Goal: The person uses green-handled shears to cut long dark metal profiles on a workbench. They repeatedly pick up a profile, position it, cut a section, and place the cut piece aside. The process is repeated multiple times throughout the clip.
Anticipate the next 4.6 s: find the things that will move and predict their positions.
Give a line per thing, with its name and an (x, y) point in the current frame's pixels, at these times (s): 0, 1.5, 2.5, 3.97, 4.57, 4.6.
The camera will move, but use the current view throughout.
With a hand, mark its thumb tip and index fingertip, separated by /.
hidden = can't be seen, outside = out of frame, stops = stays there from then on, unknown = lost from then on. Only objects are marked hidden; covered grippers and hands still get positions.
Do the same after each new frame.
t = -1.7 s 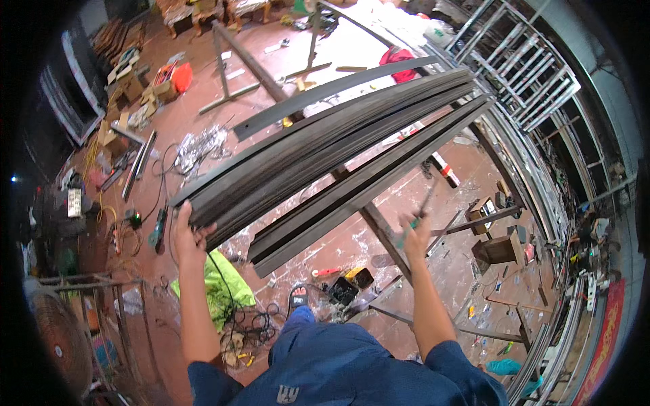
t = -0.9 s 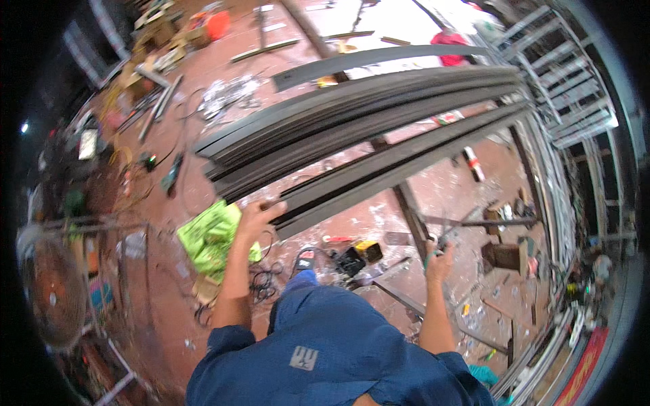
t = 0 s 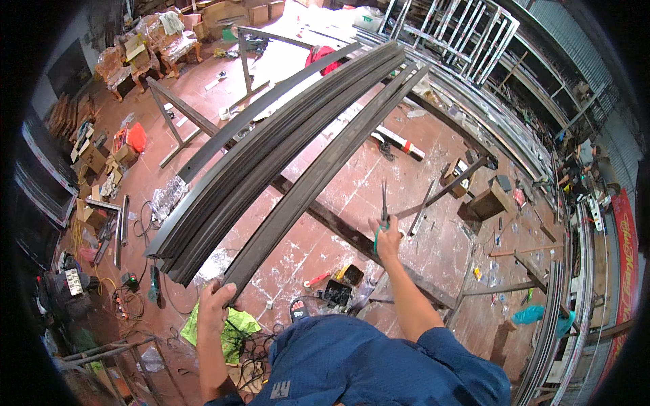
green-handled scissors: (384, 218) (591, 262) (430, 282) (438, 295) (369, 335) (370, 338)
long dark metal profile: (320, 178) (535, 249) (372, 251) (355, 235) stops
black rubber seal strip: (259, 355) (298, 356) (268, 342) (287, 365) (270, 387) (269, 387)
left hand: (231, 287)/(233, 283) (333, 340)/(326, 328) (133, 394)/(127, 351) (326, 313)/(335, 317) (356, 352)/(352, 346) (357, 354)/(351, 346)
right hand: (371, 220)/(384, 216) (581, 252)/(579, 230) (430, 288)/(422, 274) (425, 300)/(427, 290) (361, 354)/(357, 336) (360, 354)/(358, 336)

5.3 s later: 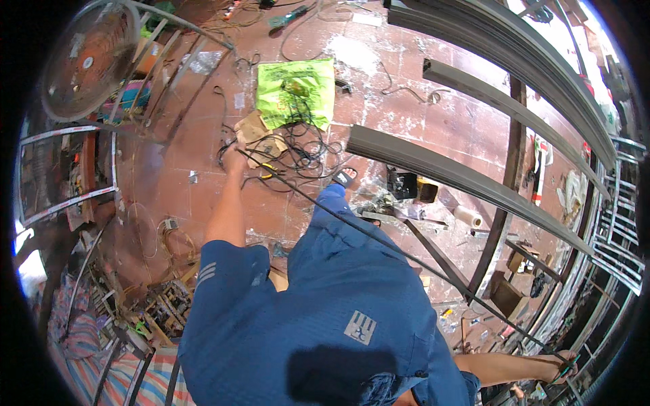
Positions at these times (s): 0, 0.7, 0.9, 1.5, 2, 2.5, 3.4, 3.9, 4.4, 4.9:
green-handled scissors: (567, 369) (549, 292) (515, 272) (500, 263) (492, 270) (498, 269) (495, 262) (489, 256) (482, 251) (509, 183)
black rubber seal strip: (305, 188) (369, 159) (318, 159) (421, 218) (426, 215) (439, 224) (430, 218) (416, 211) (406, 206) (366, 159)
left hand: (244, 140)/(244, 147) (152, 91)/(146, 64) (414, 226)/(435, 169) (461, 257)/(453, 257) (500, 234)/(494, 235) (506, 242)/(506, 237) (502, 237)/(504, 232) (495, 228)/(495, 222) (494, 226)/(494, 222) (346, 38)/(346, 39)
right hand: (574, 364)/(574, 365) (546, 293)/(554, 282) (496, 269)/(511, 250) (481, 255)/(491, 243) (482, 280)/(474, 252) (490, 289)/(476, 247) (488, 276)/(477, 238) (479, 266)/(472, 238) (470, 258)/(460, 245) (493, 184)/(499, 184)

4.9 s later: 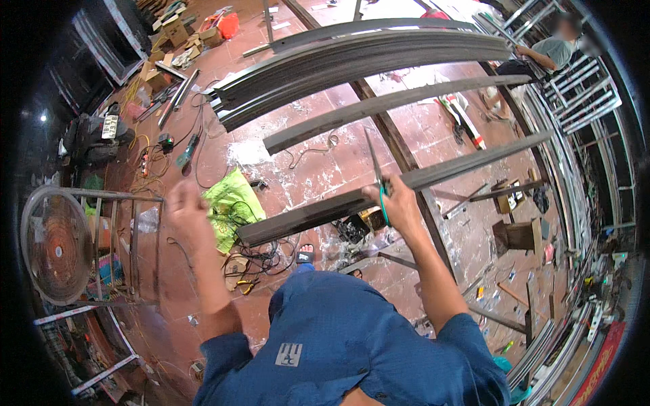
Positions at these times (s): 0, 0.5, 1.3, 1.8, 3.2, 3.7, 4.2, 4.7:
green-handled scissors: (379, 178) (347, 91) stops
long dark metal profile: (411, 183) (411, 183) (393, 196) (391, 197) (396, 193) (402, 189) (421, 188) (415, 188)
black rubber seal strip: (254, 249) (229, 238) (219, 247) (220, 244) (224, 237) (232, 229) (234, 235) (240, 244)
left hand: (189, 183)/(190, 182) (192, 266)/(195, 267) (250, 253)/(250, 251) (252, 253)/(253, 251) (251, 249)/(250, 253) (256, 230)/(257, 226) (266, 252)/(267, 257) (270, 258)/(267, 254)
right hand: (366, 190)/(381, 182) (345, 101)/(356, 86) (341, 212)/(343, 189) (337, 213)/(344, 190) (263, 254)/(264, 251) (269, 253)/(271, 247) (319, 246)/(317, 240) (327, 243)/(325, 238)

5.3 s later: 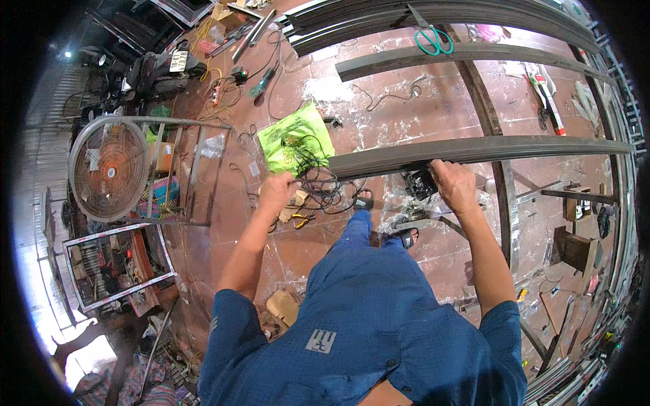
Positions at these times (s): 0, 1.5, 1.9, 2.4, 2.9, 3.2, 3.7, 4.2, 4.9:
long dark metal profile: (482, 148) (505, 156) (514, 154) (513, 154) (525, 153) (533, 152) stops
black rubber seal strip: (317, 188) (299, 177) (299, 175) (311, 170) (315, 174) (311, 170) (322, 169) (318, 173) (308, 180)
left hand: (297, 185)/(293, 184) (347, 176)/(349, 182) (344, 179)/(345, 184) (358, 174)/(359, 180) (383, 173)/(381, 178) (381, 173)/(379, 179) (375, 179)/(373, 181) (381, 173)/(379, 180) (384, 172)/(382, 181)
right hand: (436, 171)/(437, 168) (472, 171)/(471, 182) (528, 163)/(528, 173) (483, 171)/(485, 179) (477, 173)/(478, 182) (524, 166)/(523, 174) (559, 165)/(557, 171) (455, 179)/(454, 190) (491, 172)/(490, 181)

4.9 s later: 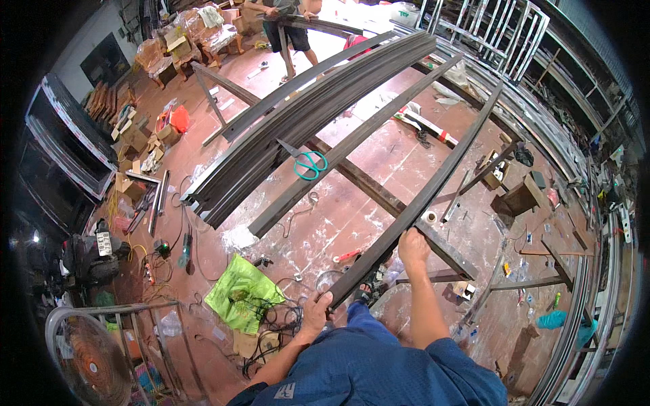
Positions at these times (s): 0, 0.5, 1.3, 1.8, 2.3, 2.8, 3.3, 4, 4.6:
long dark metal profile: (427, 196) (426, 194) (422, 199) (422, 203) (414, 212) (410, 215) (409, 219) (420, 203) (426, 195)
black rubber seal strip: (276, 330) (277, 326) (279, 328) (276, 334) (282, 332) (284, 334) (288, 331) (292, 320) (298, 312)
left hand: (328, 293)/(331, 299) (327, 297)/(329, 301) (335, 312)/(335, 309) (337, 309)/(339, 315) (336, 290)/(339, 299) (334, 298)/(337, 301) (320, 319)/(325, 324) (335, 289)/(341, 303) (333, 295)/(341, 300)
right hand: (405, 232)/(409, 237) (436, 194)/(438, 198) (377, 268)/(377, 273) (357, 285)/(358, 282) (356, 288)/(362, 295) (363, 277)/(368, 284) (363, 279)/(361, 286) (404, 232)/(408, 236) (408, 226)/(412, 232)

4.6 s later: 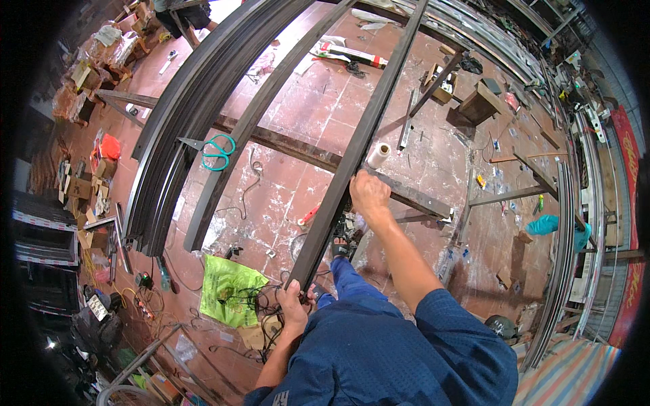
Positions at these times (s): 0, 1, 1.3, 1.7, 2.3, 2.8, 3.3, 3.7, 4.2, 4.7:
long dark metal profile: (364, 137) (349, 176) (351, 177) (355, 171) (345, 175) (346, 175) (349, 171) (348, 171) (348, 170) (354, 157)
black rubber seal strip: (266, 313) (264, 304) (268, 303) (260, 323) (257, 324) (260, 319) (262, 310) (261, 305) (261, 308) (273, 314)
left hand: (294, 282)/(306, 282) (292, 286)/(306, 290) (282, 340)/(276, 340) (244, 375)/(236, 373) (291, 283)/(300, 284) (290, 280)/(299, 281) (291, 282)/(298, 285) (290, 282)/(299, 284) (291, 282)/(298, 284) (295, 287)/(303, 288)
right hand: (353, 178)/(361, 182) (371, 148)/(377, 152) (372, 147)/(377, 150) (373, 146)/(378, 149) (366, 155)/(372, 155) (364, 155)/(371, 155) (369, 146)/(376, 148) (364, 161)/(371, 163) (366, 153)/(374, 155) (363, 158)/(370, 162)

